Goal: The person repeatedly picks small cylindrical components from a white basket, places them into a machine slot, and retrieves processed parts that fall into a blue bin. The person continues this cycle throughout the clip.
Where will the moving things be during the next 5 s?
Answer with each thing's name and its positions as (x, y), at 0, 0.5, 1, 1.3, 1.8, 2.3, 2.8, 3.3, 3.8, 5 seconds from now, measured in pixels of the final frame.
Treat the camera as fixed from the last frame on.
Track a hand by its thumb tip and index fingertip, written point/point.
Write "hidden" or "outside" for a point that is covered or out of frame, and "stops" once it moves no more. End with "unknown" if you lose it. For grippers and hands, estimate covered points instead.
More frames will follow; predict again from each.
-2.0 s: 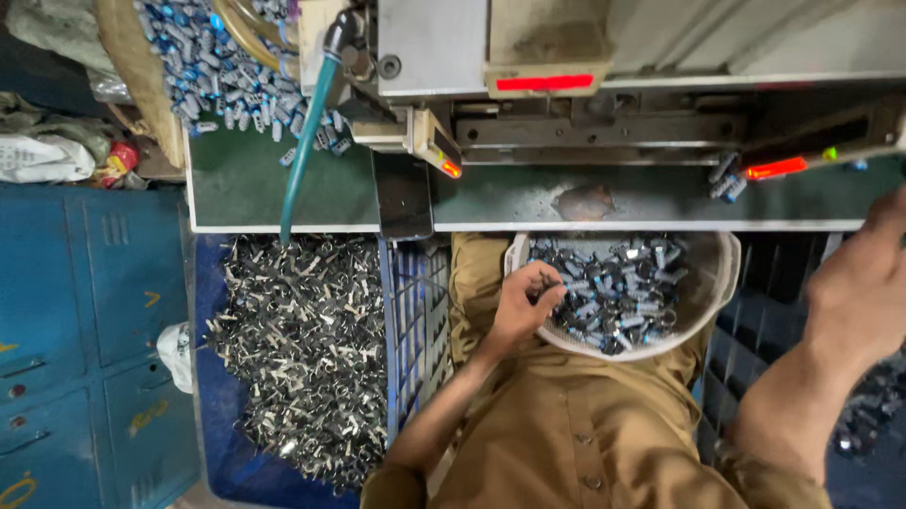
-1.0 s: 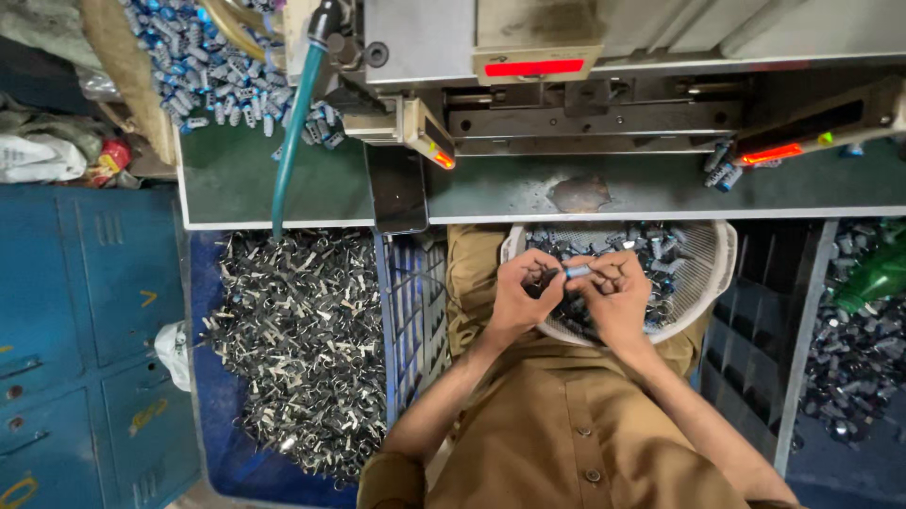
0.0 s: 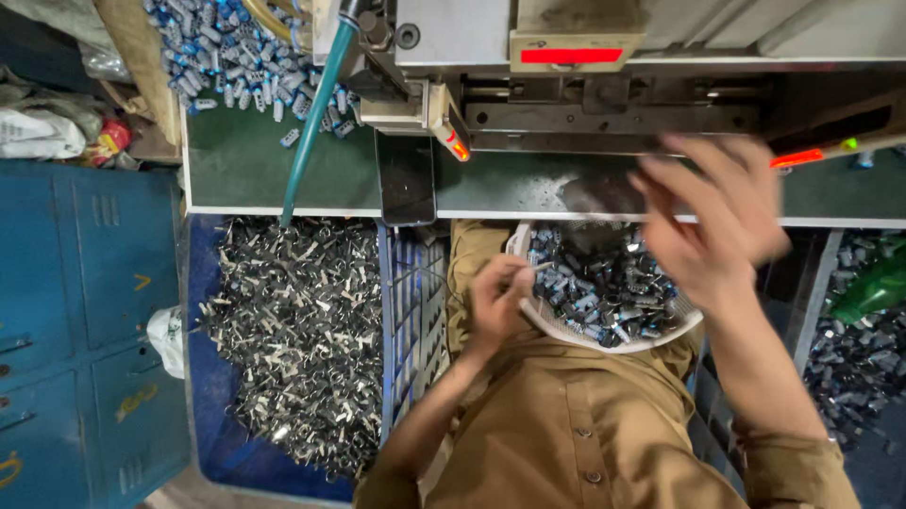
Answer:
small blue-grey cylindrical component: hidden hidden hidden hidden hidden hidden hidden hidden (572, 271) (645, 203)
left hand: (521, 270)/(522, 265) (486, 286)/(486, 288) (602, 260)/(604, 247) (585, 263)/(581, 251) (555, 290)/(571, 277) (536, 256)/(554, 277) (539, 254)/(554, 270) (543, 262)/(554, 277) (552, 268)/(556, 273) (348, 290)/(361, 274)
right hand: (652, 179)/(661, 163) (863, 182)/(857, 170) (653, 258)/(658, 258) (602, 270)/(605, 252) (585, 271)/(593, 258) (640, 89)/(644, 95) (664, 196)/(660, 168) (840, 175)/(856, 150) (573, 275)/(567, 262) (655, 205)/(681, 198)

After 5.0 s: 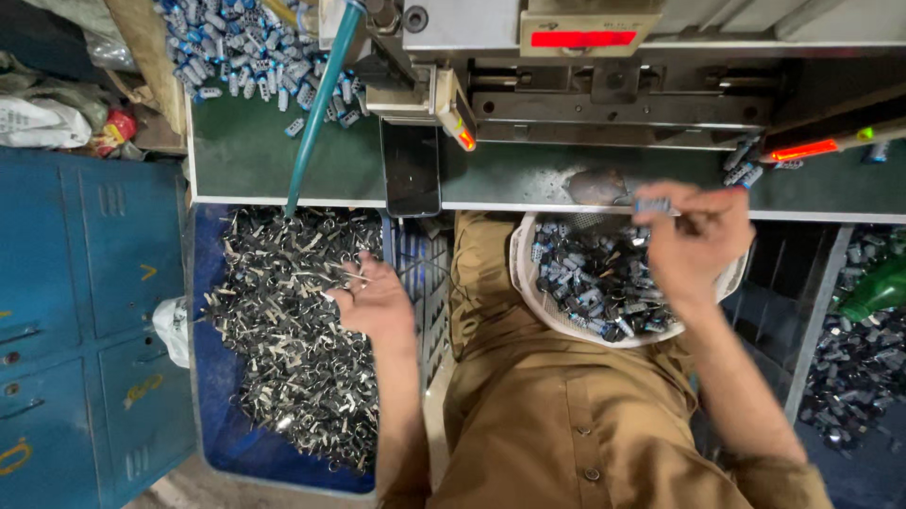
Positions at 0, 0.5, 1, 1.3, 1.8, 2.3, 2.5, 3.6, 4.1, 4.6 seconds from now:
small blue-grey cylindrical component: (651, 206) (606, 94) hidden hidden hidden hidden hidden hidden hidden hidden
left hand: (354, 290)/(366, 274) (552, 296)/(547, 283) (565, 285)/(572, 262) (576, 278)/(575, 268) (574, 295)/(577, 260) (572, 269)/(577, 263) (573, 273)/(572, 270) (366, 287)/(377, 269) (541, 284)/(543, 272) (586, 273)/(582, 252)
right hand: (661, 208)/(687, 202) (626, 87)/(612, 86) unknown

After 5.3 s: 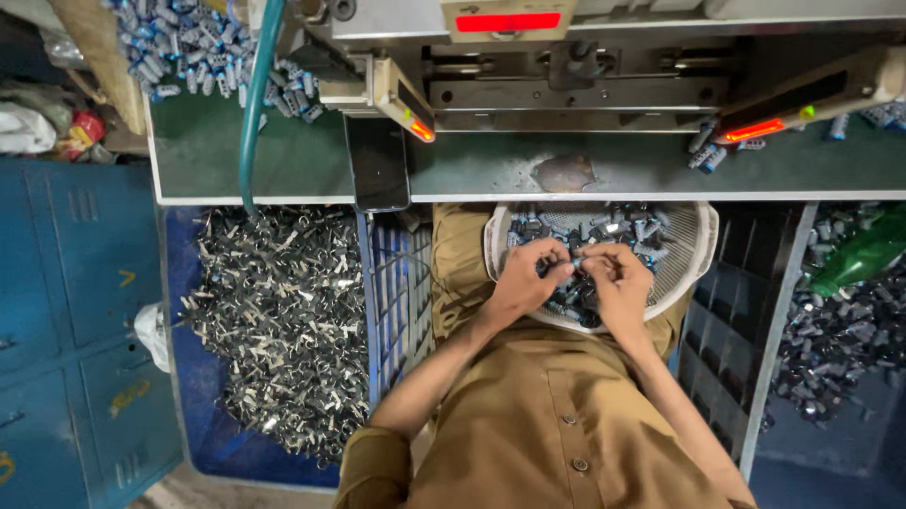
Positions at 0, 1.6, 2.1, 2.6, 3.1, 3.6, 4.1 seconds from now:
small blue-grey cylindrical component: hidden (547, 263) (555, 255) (556, 255) (564, 248) (578, 72) (556, 51)
left hand: (569, 269)/(565, 260) (552, 260)/(550, 263) (558, 261)/(557, 262) (548, 267)/(544, 260) (524, 272)/(537, 265) (481, 299)/(521, 304) (563, 275)/(554, 250)

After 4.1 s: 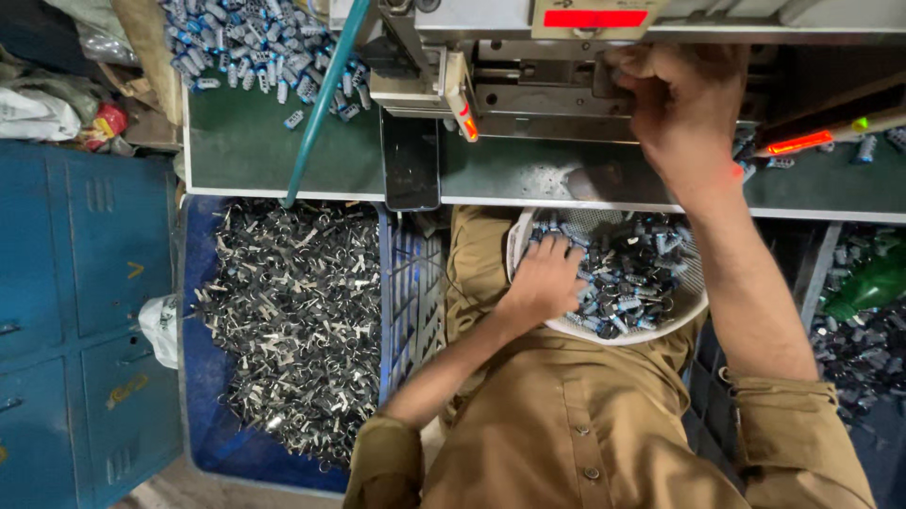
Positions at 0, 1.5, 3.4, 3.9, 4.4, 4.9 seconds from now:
left hand: (585, 285)/(577, 259) (597, 250)/(595, 243) (577, 278)/(575, 261) (632, 226)/(631, 214) (625, 234)/(622, 218) (594, 250)/(593, 231)
right hand: (640, 77)/(635, 74) (604, 267)/(615, 249) unknown

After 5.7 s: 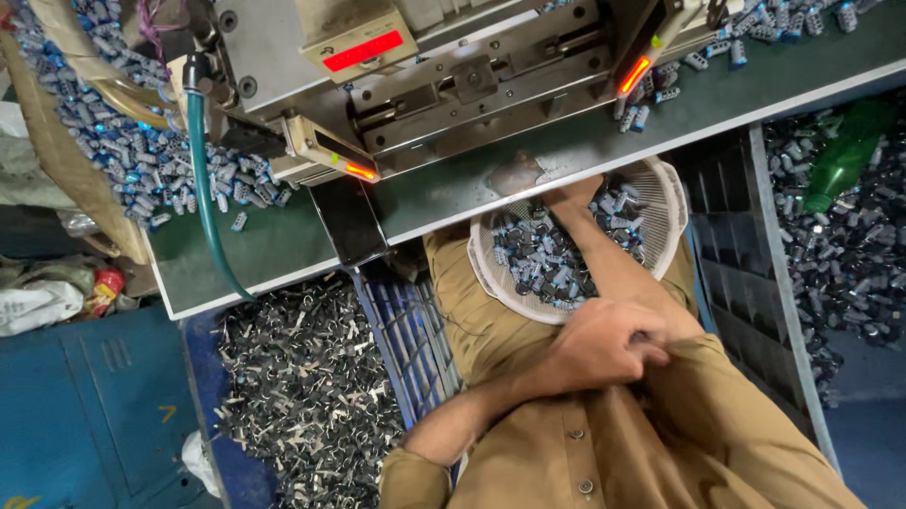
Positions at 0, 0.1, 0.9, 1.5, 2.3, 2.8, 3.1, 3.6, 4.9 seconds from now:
left hand: (651, 358)/(638, 347) (626, 343)/(618, 334) (726, 493)/(881, 470) (705, 433)/(779, 380) (707, 380)/(783, 321) (688, 292)/(705, 268) (679, 255)/(690, 231) (718, 337)/(764, 310) (612, 363)/(618, 325)
right hand: (537, 162)/(550, 157) (536, 162)/(549, 158) (711, 155)/(713, 154) (643, 173)/(641, 168) (653, 175)/(649, 171) (662, 178)/(657, 175) (668, 178)/(662, 176) (675, 169)/(667, 169) (692, 169)/(689, 165)

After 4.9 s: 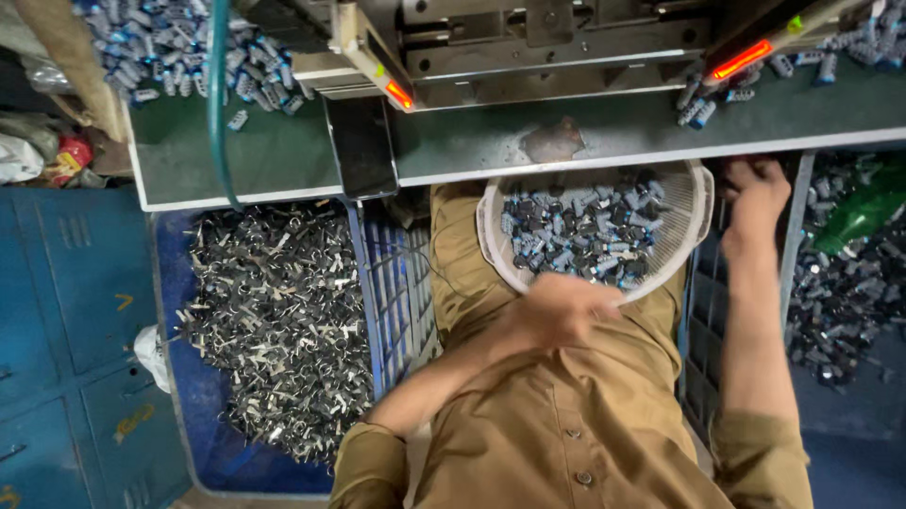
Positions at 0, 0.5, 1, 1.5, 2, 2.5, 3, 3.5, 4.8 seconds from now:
small blue-grey cylindrical component: hidden (565, 235) (563, 213) (564, 149) outside hidden hidden hidden hidden
small blue-grey cylindrical component: hidden hidden hidden hidden hidden (535, 214) (533, 224) (534, 223) (571, 192)
black and silver metal clip: hidden hidden (540, 221) (513, 215) hidden hidden hidden hidden hidden
left hand: (610, 340)/(626, 303) (571, 241)/(571, 229) (532, 221)/(542, 209) (503, 223)/(505, 212) (518, 226)/(528, 248) (527, 222)/(534, 238) (522, 225)/(529, 241) (532, 225)/(536, 237) (461, 242)/(465, 229)
right hand: (739, 156)/(737, 151) (625, 224)/(623, 214) (566, 223)/(579, 210) (564, 152)/(591, 137) outside (598, 42)/(620, 3) (829, 5)/outside (689, 147)/(720, 128) (567, 199)/(583, 194)

